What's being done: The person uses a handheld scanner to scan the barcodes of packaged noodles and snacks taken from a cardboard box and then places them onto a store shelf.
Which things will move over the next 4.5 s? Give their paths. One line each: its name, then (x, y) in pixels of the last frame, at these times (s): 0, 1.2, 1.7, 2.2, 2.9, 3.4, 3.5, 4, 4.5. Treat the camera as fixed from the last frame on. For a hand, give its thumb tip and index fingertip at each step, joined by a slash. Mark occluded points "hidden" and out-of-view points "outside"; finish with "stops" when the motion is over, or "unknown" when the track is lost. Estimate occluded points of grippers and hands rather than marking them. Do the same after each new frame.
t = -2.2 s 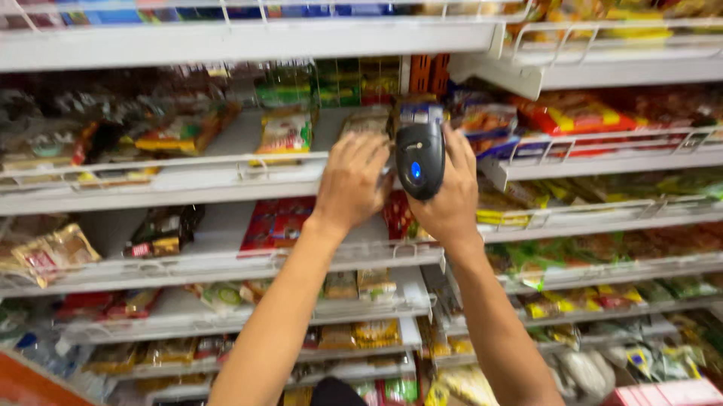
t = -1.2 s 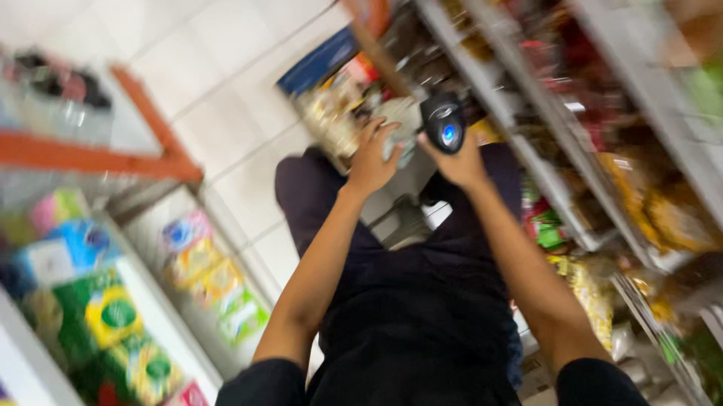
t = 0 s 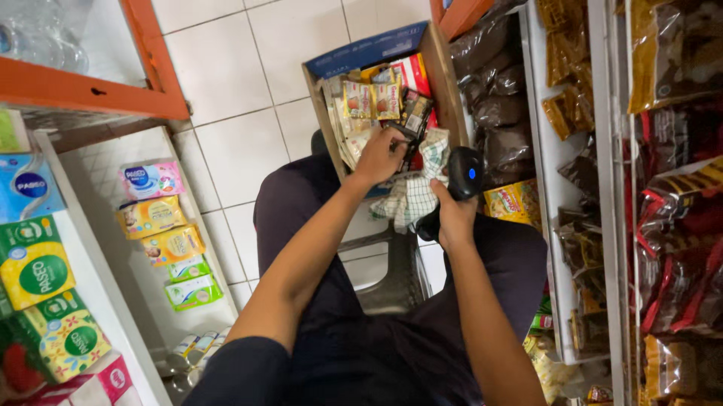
black handheld barcode scanner: (464, 175) (466, 168) (471, 166) (466, 168) (477, 201) (387, 238) (405, 226) (429, 225) (445, 232)
white and green checked cloth: (413, 192) (418, 180) (420, 177) (417, 178) (417, 206) (393, 204) (379, 227) (377, 269) (392, 263)
strip of yellow and white sachets: (371, 101) (371, 101) (372, 85) (377, 87) (362, 202) (343, 265) (343, 273) (363, 347) (355, 287)
left hand: (405, 147)/(404, 137) (402, 114)/(385, 76) (398, 115)/(388, 78) (389, 108)/(381, 102) (357, 187)/(372, 171) (366, 215)/(377, 205) (361, 225)/(374, 211) (391, 250)/(388, 227) (371, 219)/(359, 185)
right hand: (433, 183)/(446, 171) (434, 176)/(449, 162) (441, 172)/(456, 160) (436, 177)/(449, 160) (445, 206)/(449, 191) (365, 253)/(377, 239) (377, 237)/(387, 228) (406, 233)/(405, 220) (413, 244)/(414, 229)

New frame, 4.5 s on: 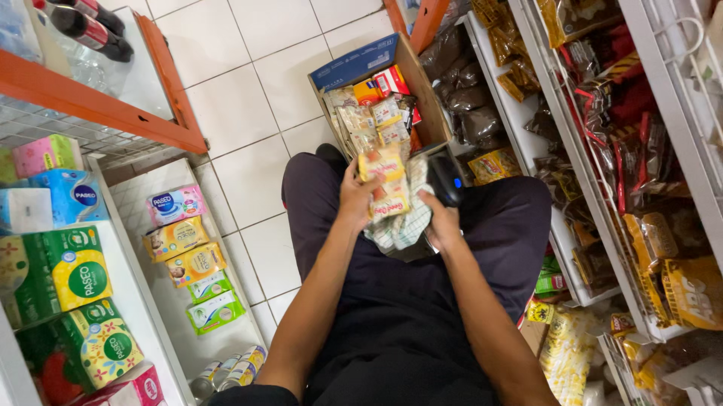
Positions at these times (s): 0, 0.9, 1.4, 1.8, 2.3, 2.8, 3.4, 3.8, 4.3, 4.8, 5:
black handheld barcode scanner: (446, 180) (384, 201) (485, 144) (441, 162) (419, 175) (426, 174) (422, 180) (448, 187) (442, 178) (459, 171) (475, 164)
white and green checked cloth: (407, 217) (391, 164) (441, 171) (419, 167) (393, 196) (397, 203) (391, 192) (415, 173) (416, 182) (427, 192) (432, 184)
strip of yellow and white sachets: (385, 183) (361, 148) (395, 171) (385, 174) (372, 167) (373, 163) (371, 164) (377, 167) (382, 181) (385, 174) (393, 171)
left hand: (383, 177)/(368, 156) (358, 167)/(368, 162) (385, 179)/(390, 177) (382, 178)/(382, 156) (350, 166)/(347, 147) (367, 176)/(341, 146) (368, 168)/(357, 143) (386, 186)/(384, 157) (374, 174)/(383, 169) (380, 189)/(363, 151) (388, 193)/(379, 152)
right hand: (421, 195)/(420, 186) (393, 220)/(397, 194) (455, 161)/(464, 150) (424, 179)/(433, 163) (399, 191)/(412, 179) (405, 195)/(411, 184) (402, 191)/(417, 185) (419, 194)/(449, 188) (424, 191)/(437, 180) (440, 195)/(451, 174) (445, 187)/(453, 164)

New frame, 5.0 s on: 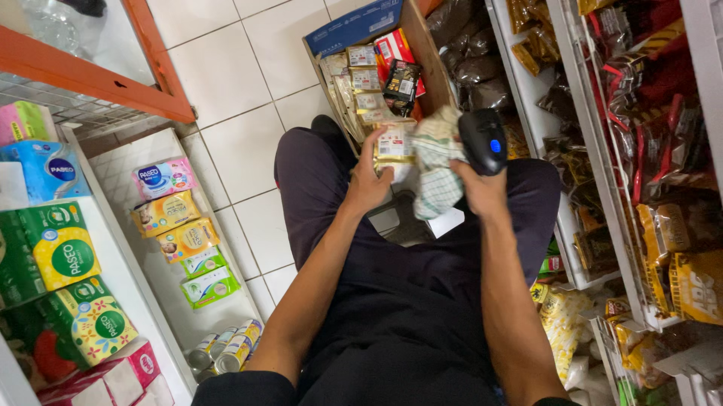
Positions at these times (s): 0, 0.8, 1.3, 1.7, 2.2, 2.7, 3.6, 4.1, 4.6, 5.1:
black handheld barcode scanner: (483, 141) (436, 149) (423, 160) (435, 156) (449, 151) (431, 149) (464, 121) (452, 136) (438, 153) (485, 133)
white and green checked cloth: (436, 161) (407, 161) (398, 160) (404, 170) (399, 143) (380, 138) (402, 180) (405, 167) (397, 155) (414, 154)
strip of yellow and white sachets: (394, 147) (384, 136) (371, 135) (396, 204) (347, 200) (356, 199) (379, 109) (362, 134) (357, 145) (360, 152)
left hand: (388, 169)/(380, 125) (392, 158)/(396, 146) (367, 147)/(375, 139) (396, 196)/(399, 194) (322, 172)/(337, 165) (332, 161)/(336, 165) (358, 136)/(393, 130) (357, 142)/(385, 130) (335, 148)/(361, 127) (359, 157)/(368, 139)
right hand: (450, 165)/(459, 140) (417, 164)/(430, 149) (406, 179)/(417, 163) (418, 180)/(430, 160) (419, 179)/(418, 150) (415, 191)/(399, 156) (429, 151)/(438, 121) (425, 145)/(446, 127) (408, 161)/(421, 151) (447, 136)/(461, 126)

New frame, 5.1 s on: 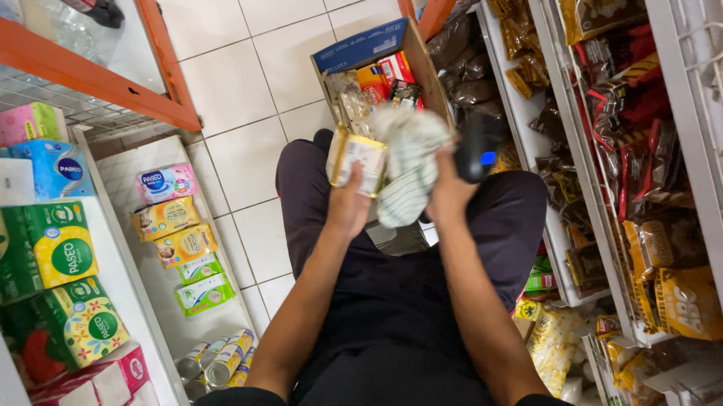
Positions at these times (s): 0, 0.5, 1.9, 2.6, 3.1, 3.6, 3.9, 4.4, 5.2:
black handheld barcode scanner: (476, 147) (546, 148) (451, 172) (460, 136) (433, 154) (434, 166) (445, 152) (437, 177) (450, 176)
white and green checked cloth: (408, 164) (477, 111) (421, 152) (428, 120) (409, 128) (439, 136) stops
strip of yellow and white sachets: (357, 161) (362, 169) (354, 147) (368, 156) (375, 167) (391, 149) (400, 158) (389, 194) (394, 160)
left hand: (356, 166)/(364, 150) (357, 165)/(382, 157) (345, 147)/(356, 131) (369, 157)/(369, 145) (367, 157)/(375, 152) (394, 140)/(395, 128) (376, 132)/(355, 126) (378, 180)/(380, 179) (381, 150)/(382, 131)
right hand: (439, 148)/(453, 139) (495, 132)/(518, 124) (420, 183)/(432, 168) (432, 146)/(445, 143) (415, 161)/(423, 157) (409, 181)/(415, 176) (421, 170)/(425, 159) (414, 196)/(416, 186) (427, 192)/(439, 180)

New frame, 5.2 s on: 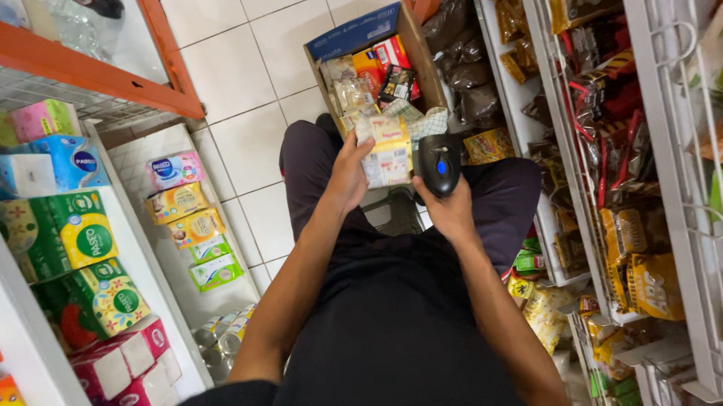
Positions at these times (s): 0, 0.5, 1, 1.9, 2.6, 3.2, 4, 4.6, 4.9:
black handheld barcode scanner: (438, 165) (418, 190) (431, 185) (426, 159) (417, 191) (414, 195) (415, 198) (420, 194) (447, 159)
strip of yellow and white sachets: (385, 149) (383, 140) (381, 141) (377, 139) (381, 132) (382, 134) (379, 139) (381, 148) (394, 164)
left hand: (372, 139)/(374, 120) (368, 132)/(368, 113) (371, 143)/(373, 120) (375, 140)/(374, 126) (382, 141)/(370, 119) (385, 146)/(373, 122) (381, 150)/(371, 126) (384, 152)/(379, 134) (403, 173)/(396, 151)
right hand: (416, 180)/(429, 169) (397, 205)/(408, 213) (409, 202)/(413, 201) (404, 173)/(416, 162) (396, 205)/(404, 212) (394, 213)/(400, 216) (394, 214)/(400, 216) (397, 209)/(412, 202) (415, 174)/(424, 165)

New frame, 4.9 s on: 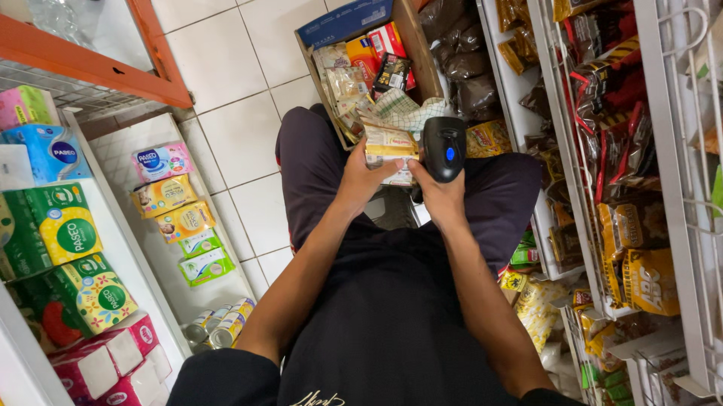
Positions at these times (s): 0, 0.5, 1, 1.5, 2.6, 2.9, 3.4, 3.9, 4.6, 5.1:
black handheld barcode scanner: (444, 148) (441, 147) (455, 150) (422, 185) (413, 189) (413, 190) (433, 167) (445, 144) (436, 154) (439, 155)
strip of yellow and white sachets: (390, 152) (388, 154) (388, 151) (377, 129) (378, 131) (377, 132) (377, 142) (396, 163) (374, 140) (379, 143)
left hand: (399, 162)/(391, 139) (397, 161)/(401, 152) (402, 165)/(398, 147) (394, 148)/(387, 127) (397, 150)/(389, 130) (399, 150)/(389, 131) (361, 134)/(377, 135) (398, 197)/(397, 166) (372, 144)/(371, 129) (378, 138)/(374, 130)
right hand: (411, 163)/(420, 154) (407, 164)/(418, 154) (423, 162)/(429, 153) (397, 208)/(402, 207) (389, 212)/(395, 212) (388, 212)/(395, 213) (415, 176)/(406, 176) (412, 163)/(425, 153) (395, 173)/(410, 165) (394, 174)/(410, 167)

